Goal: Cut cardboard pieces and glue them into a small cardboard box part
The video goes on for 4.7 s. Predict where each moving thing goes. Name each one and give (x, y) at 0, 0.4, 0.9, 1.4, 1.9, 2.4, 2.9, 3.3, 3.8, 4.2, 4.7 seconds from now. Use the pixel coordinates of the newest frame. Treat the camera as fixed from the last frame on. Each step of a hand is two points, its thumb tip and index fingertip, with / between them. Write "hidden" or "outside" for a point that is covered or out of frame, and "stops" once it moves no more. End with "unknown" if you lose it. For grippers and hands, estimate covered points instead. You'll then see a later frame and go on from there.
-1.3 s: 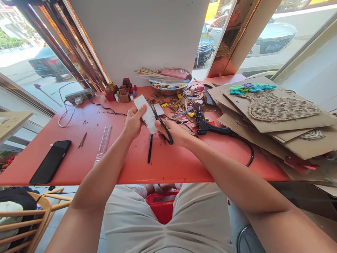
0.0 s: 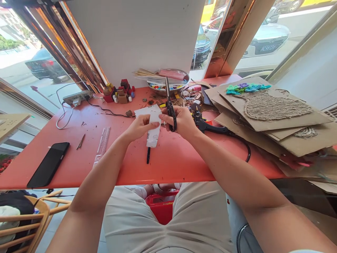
white and brown cardboard strip: (154, 126) (145, 121) (140, 118) (140, 119) (138, 120) (139, 119) (139, 120) (140, 122) (140, 122) (142, 115) (144, 107)
black-handled scissors: (170, 108) (167, 108) (158, 117) (159, 116) (157, 117) (157, 117) (158, 117) (158, 118) (161, 118) (158, 118) (167, 109)
left hand: (166, 124)/(156, 125) (158, 111)/(153, 114) (152, 109)/(147, 114) (152, 110)/(147, 115) (153, 110)/(147, 116) (154, 110)/(148, 117) (155, 112)/(148, 117) (157, 117)/(151, 119) (155, 114)/(146, 120) (142, 99)/(141, 102) (155, 111)/(149, 110)
right hand: (151, 115)/(163, 115) (159, 114)/(163, 117) (155, 124)/(158, 120) (155, 124)/(159, 118) (155, 124)/(158, 119) (156, 125)/(160, 120) (157, 123)/(161, 120) (156, 126)/(161, 121) (153, 121)/(158, 127) (144, 128)/(152, 130) (150, 119)/(159, 119)

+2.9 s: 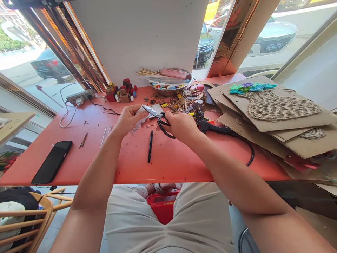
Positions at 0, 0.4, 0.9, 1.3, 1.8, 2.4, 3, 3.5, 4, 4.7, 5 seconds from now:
white and brown cardboard strip: (141, 119) (141, 121) (141, 121) (144, 114) (146, 106) (141, 106) (140, 96) (159, 106) (161, 105) (164, 101) (156, 116)
black-handled scissors: (160, 117) (160, 118) (163, 117) (159, 118) (168, 108) (165, 110) (160, 122) (172, 126) stops
black pen: (150, 146) (150, 146) (150, 146) (150, 146) (150, 146) (150, 146) (150, 146) (150, 146) (150, 146) (143, 146) (116, 129)
left hand: (156, 112)/(149, 116) (158, 117)/(152, 119) (157, 114)/(148, 120) (144, 99)/(142, 101) (157, 111)/(151, 109) (146, 105)/(143, 107) (142, 112)/(136, 111) (142, 110)/(134, 109) (135, 92)/(132, 106) (146, 140)/(140, 139) (124, 124)/(117, 124)
right hand: (158, 122)/(162, 119) (158, 125)/(163, 121) (155, 120)/(160, 126) (146, 127)/(154, 129) (152, 118)/(161, 119) (158, 118)/(166, 120) (155, 125)/(157, 122) (163, 103)/(168, 102) (164, 100)/(171, 102) (168, 97)/(174, 99) (158, 111)/(164, 110)

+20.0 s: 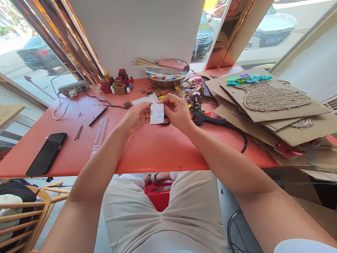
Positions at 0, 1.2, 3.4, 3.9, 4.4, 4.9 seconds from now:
white and brown cardboard strip: (157, 113) (155, 116) (158, 118) (157, 118) (157, 119) (148, 113)
left hand: (155, 103)/(153, 108) (166, 115)/(158, 117) (170, 117)/(148, 122) (167, 114)/(151, 121) (164, 112)/(152, 119) (156, 107)/(153, 103)
right hand: (157, 108)/(156, 108) (153, 109)/(150, 110) (150, 108)/(165, 117) (152, 103)/(165, 117) (153, 103)/(167, 115) (154, 113)/(147, 108)

